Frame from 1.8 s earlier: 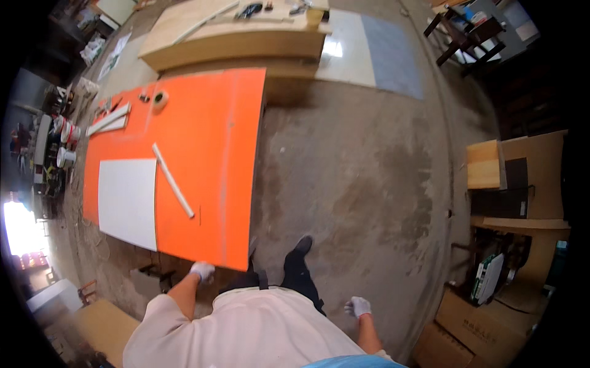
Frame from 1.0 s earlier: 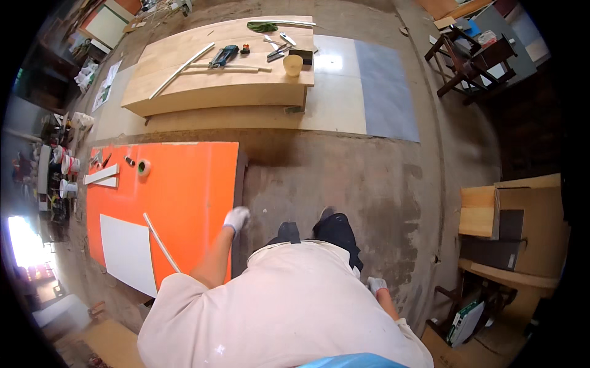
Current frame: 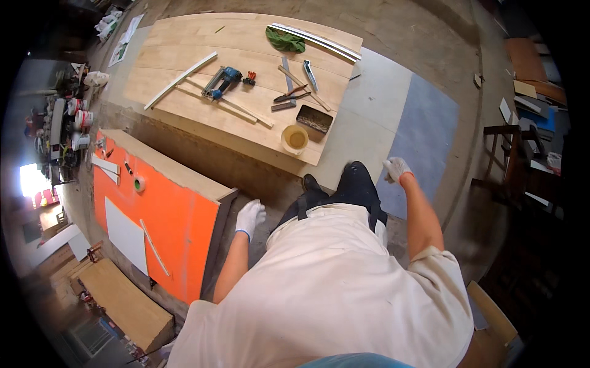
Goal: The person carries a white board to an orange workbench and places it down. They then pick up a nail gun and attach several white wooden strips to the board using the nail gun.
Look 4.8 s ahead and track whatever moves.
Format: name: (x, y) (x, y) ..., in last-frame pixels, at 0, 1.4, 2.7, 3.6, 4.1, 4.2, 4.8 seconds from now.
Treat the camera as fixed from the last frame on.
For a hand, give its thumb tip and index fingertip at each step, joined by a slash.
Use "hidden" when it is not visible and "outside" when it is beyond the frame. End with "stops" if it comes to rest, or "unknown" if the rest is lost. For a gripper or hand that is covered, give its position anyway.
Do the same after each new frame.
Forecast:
narrow white wooden strip: (318, 39) (301, 42) (249, 307) (312, 313) (262, 353) (252, 357) (211, 354)
narrow white wooden strip: (316, 42) (299, 46) (254, 307) (262, 343) (264, 352) (254, 356) (213, 354)
left hand: (258, 204)/(260, 201) (332, 211)/(332, 218) (257, 301)/(252, 294) (324, 304)/(328, 301) (266, 346)/(268, 346) (255, 352)/(256, 352) (233, 352)/(234, 351)
right hand: (384, 162)/(385, 169) (340, 59)/(342, 58) (303, 267)/(300, 258) (219, 265)/(219, 258) (211, 268)/(216, 267) (209, 280)/(213, 276) (169, 320)/(172, 318)

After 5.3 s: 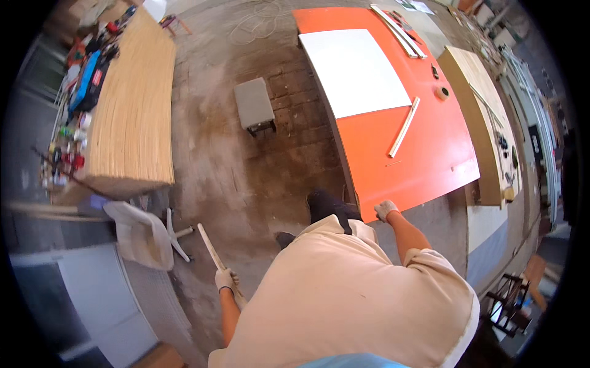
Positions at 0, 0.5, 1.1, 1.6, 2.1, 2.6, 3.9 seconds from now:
narrow white wooden strip: (221, 268) (247, 150) (317, 55) (348, 60) (347, 54) stops
narrow white wooden strip: (223, 270) (245, 150) (319, 54) (349, 61) (350, 54) stops
white slat with end blocks: (399, 30) (399, 30) (399, 30) (399, 30) (399, 30) (401, 40) (401, 57)
white slat with end blocks: (395, 35) (395, 35) (395, 35) (395, 35) (395, 35) (395, 43) (392, 52)
left hand: (229, 270)/(229, 270) (247, 155)/(243, 154) (326, 62)/(325, 59) (351, 69)/(353, 69) (366, 48)/(367, 41) stops
right hand: (373, 213)/(377, 214) (351, 173)/(355, 176) (359, 90)/(357, 98) (340, 88)/(340, 95) (396, 64)/(397, 65) (400, 46)/(409, 47) (391, 45)/(400, 42)

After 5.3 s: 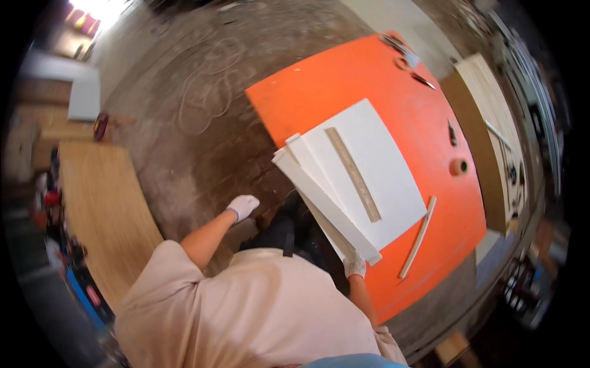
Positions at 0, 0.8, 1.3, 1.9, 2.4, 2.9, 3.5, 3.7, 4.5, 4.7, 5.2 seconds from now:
white slat with end blocks: (327, 207) (309, 193) stops
white air hose: (208, 87) (208, 87) (208, 87) (208, 87) (208, 87) (177, 78) (114, 99) (104, 106) (112, 127) (104, 139) (88, 167)
left hand: (256, 205)/(254, 206) (227, 250)/(227, 251) (162, 185)/(167, 187) (180, 178)/(185, 186) (166, 119)/(167, 129) (167, 81)/(167, 89) (84, 104)/(84, 102) (76, 110)/(77, 107) (93, 195)/(91, 190) (101, 174)/(106, 179) (75, 138)/(83, 133)
right hand: (344, 260)/(354, 250) (340, 191)/(342, 195) (260, 129)/(266, 137) (241, 65)/(245, 67) (224, 60)/(228, 61) (167, 68)/(166, 71) (136, 103)/(134, 105) (107, 120)/(107, 122) (122, 73)/(125, 70) (101, 88)/(104, 86) (79, 155)/(79, 155)

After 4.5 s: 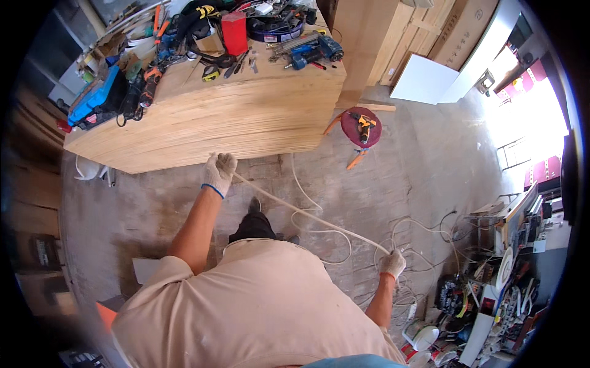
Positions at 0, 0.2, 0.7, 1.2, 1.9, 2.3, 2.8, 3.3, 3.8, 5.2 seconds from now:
white air hose: (309, 216) (307, 183) (269, 147) (271, 143) (262, 134) (279, 136) (254, 231) (207, 354) (267, 322) hidden
blue pneumatic nail gun: (312, 52) (312, 52) (312, 52) (312, 52) (330, 31) (377, 117) (256, 349) outside (122, 314) hidden
left hand: (214, 153)/(220, 153) (254, 160)/(247, 163) (330, 135)/(331, 156) (283, 127)/(290, 128) (261, 113)/(268, 116) (292, 146)/(299, 142) (226, 295)/(236, 293) (153, 359)/(156, 353) unknown
right hand: (388, 249)/(390, 254) (387, 221)/(389, 224) (277, 159)/(280, 154) (317, 59)/(316, 68) (336, 41)/(338, 48) (393, 129)/(381, 131) (265, 354)/(254, 340) outside (120, 316)/(120, 315) (107, 312)/(110, 311)

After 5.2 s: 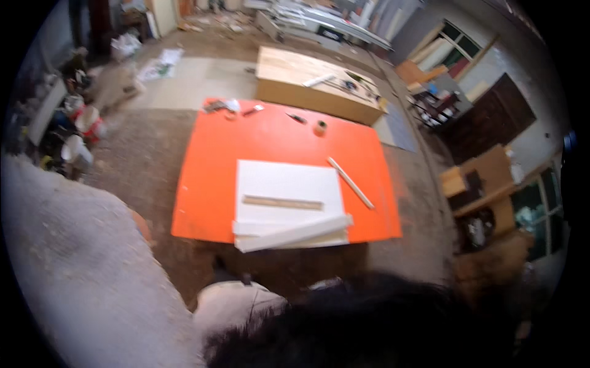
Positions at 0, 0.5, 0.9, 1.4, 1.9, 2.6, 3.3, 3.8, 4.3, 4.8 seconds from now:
white slat with end blocks: (295, 235) (295, 235) (295, 235) (295, 235) (295, 235) (295, 235) (300, 222) (295, 222) (295, 206) (295, 206)
white slat with end blocks: (263, 228) (263, 228) (263, 228) (263, 228) (263, 228) (263, 228) (263, 228) (298, 238) (301, 227) (298, 229)
white air hose: hidden (150, 271) (173, 257) (298, 261) (279, 259) (218, 298) stops
blue pneumatic nail gun: hidden (326, 292) (347, 281) (389, 250) (366, 219) (368, 210) stops
left hand: (240, 288)/(241, 281) (244, 149)/(256, 112) (272, 129)/(281, 96) (213, 301)/(209, 303) (292, 256)/(286, 256) (298, 264)/(296, 262) (300, 241)/(299, 232) (283, 246)/(283, 231) (287, 235)/(285, 220) (291, 234)/(284, 222)
right hand: (354, 300)/(349, 302) (336, 288)/(332, 291) (351, 279)/(346, 284) (387, 247)/(386, 248) (362, 224)/(367, 219) (367, 218)/(371, 212) (324, 234)/(324, 221) (314, 246)/(315, 233) (314, 234)/(316, 222) (316, 203)/(315, 201)

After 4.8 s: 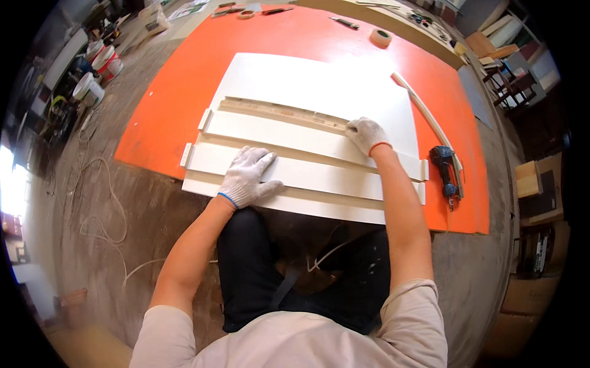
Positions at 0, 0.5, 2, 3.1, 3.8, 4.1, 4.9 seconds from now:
narrow white wooden strip: (290, 117) (290, 134) (318, 183) (315, 181) (310, 180) stops
white slat with end blocks: (302, 176) (302, 176) (314, 174) (307, 167) stops
blue pneumatic nail gun: (446, 171) (446, 171) (446, 171) (444, 167) (428, 226) (418, 222) (417, 223)
left hand: (280, 183)/(271, 154) (273, 177)/(269, 160) (376, 196)/(379, 181) (384, 198)/(383, 195) stops
right hand: (352, 129)/(352, 127) (367, 164)/(369, 162) (430, 192)/(426, 187) (445, 182)/(453, 168) (441, 214)/(426, 227) (431, 209)/(414, 221) (430, 208)/(412, 223)

